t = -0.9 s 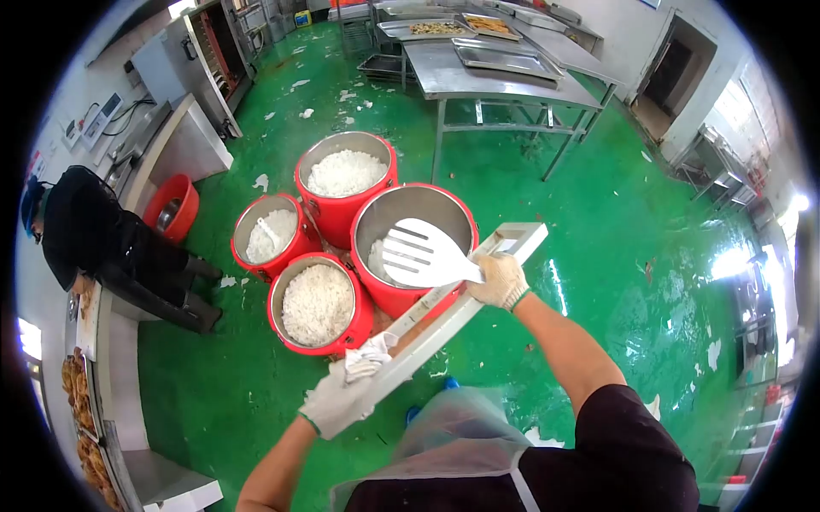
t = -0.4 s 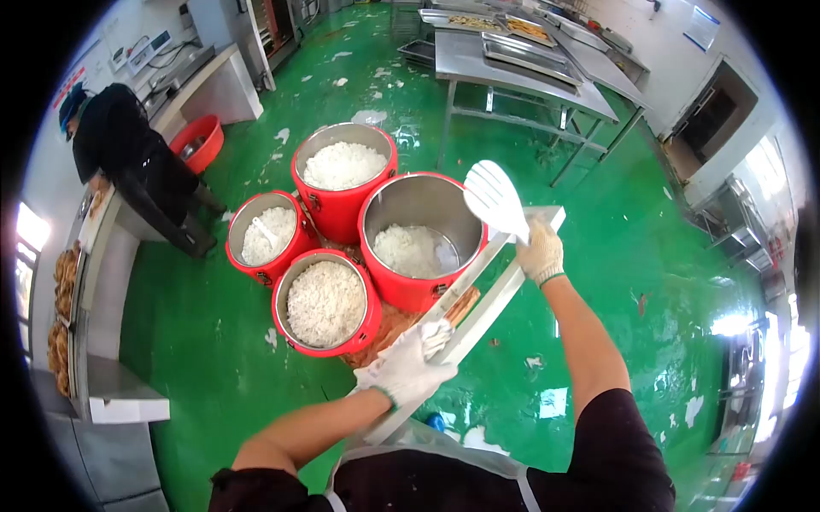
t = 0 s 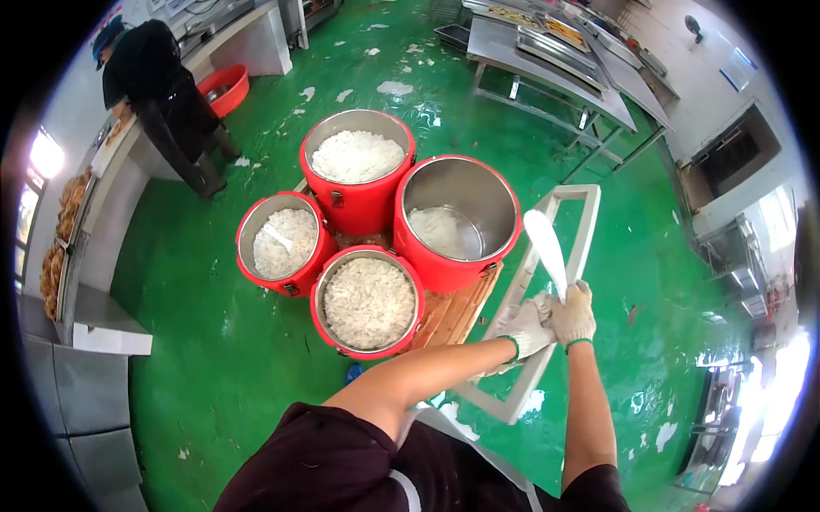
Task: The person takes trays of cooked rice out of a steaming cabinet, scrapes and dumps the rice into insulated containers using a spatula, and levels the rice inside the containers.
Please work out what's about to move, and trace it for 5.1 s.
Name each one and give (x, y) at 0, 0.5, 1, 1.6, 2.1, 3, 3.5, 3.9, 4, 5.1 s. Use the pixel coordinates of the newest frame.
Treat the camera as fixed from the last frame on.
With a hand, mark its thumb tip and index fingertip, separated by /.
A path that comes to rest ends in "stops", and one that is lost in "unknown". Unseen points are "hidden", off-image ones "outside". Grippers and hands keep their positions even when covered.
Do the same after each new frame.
white slotted rice spatula: (548, 253) (579, 296) (465, 373) (419, 344) (369, 179) (331, 33) outside outside outside outside
white cloth: (536, 311) (299, 379) (165, 375) (128, 245) (141, 191) (268, 27) (305, 6) outside outside outside
left hand: (559, 332)/(551, 310) (295, 376)/(309, 368) (143, 359)/(160, 351) (113, 235)/(123, 230) (139, 176)/(147, 179) (266, 19)/(275, 22) outside/(316, 5) outside outside outside
right hand: (556, 300)/(565, 290) (584, 335)/(592, 327) (453, 401)/(461, 406) (387, 358)/(397, 367) (278, 173)/(287, 179) (315, 44)/(318, 46) (312, 2)/(317, 6) outside outside outside

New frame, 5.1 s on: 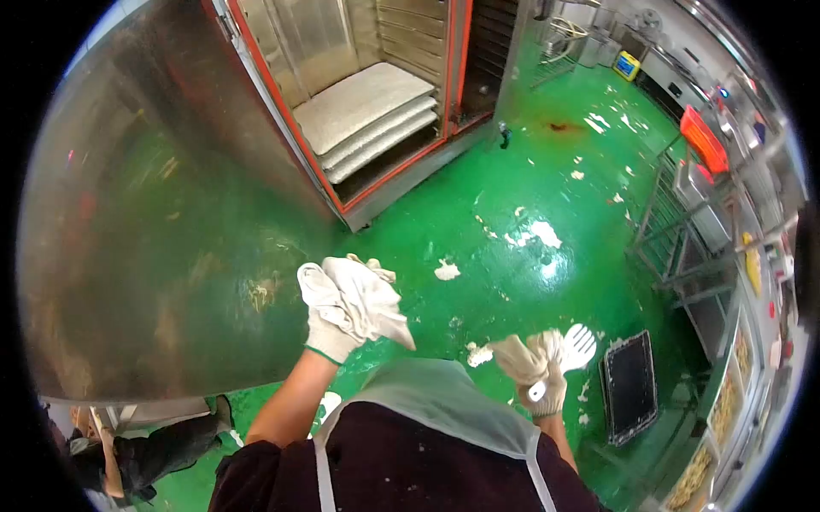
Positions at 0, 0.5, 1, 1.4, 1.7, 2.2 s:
white slotted rice spatula: (569, 355) (597, 170) (524, 107) (495, 81) (497, 54) (466, 99)
white cloth: (363, 298) (359, 190) (363, 126) (348, 143) (353, 147) (375, 170)
off-white cloth: (523, 358) (552, 184) (502, 135) (483, 112) (464, 71) (467, 120)
metal tray of cooked rice: (361, 105) (361, 105) (361, 105) (355, 101) (362, 104) (381, 143)
left hand: (327, 269)/(353, 263) (328, 174)/(342, 166) (343, 122)/(351, 124) (341, 140)/(348, 136) (347, 145)/(352, 142) (370, 167)/(372, 171)
right hand: (558, 357)/(541, 349) (579, 170)/(565, 172) (508, 123)/(505, 134) (486, 107)/(486, 107) (472, 70)/(476, 63) (473, 124)/(472, 121)

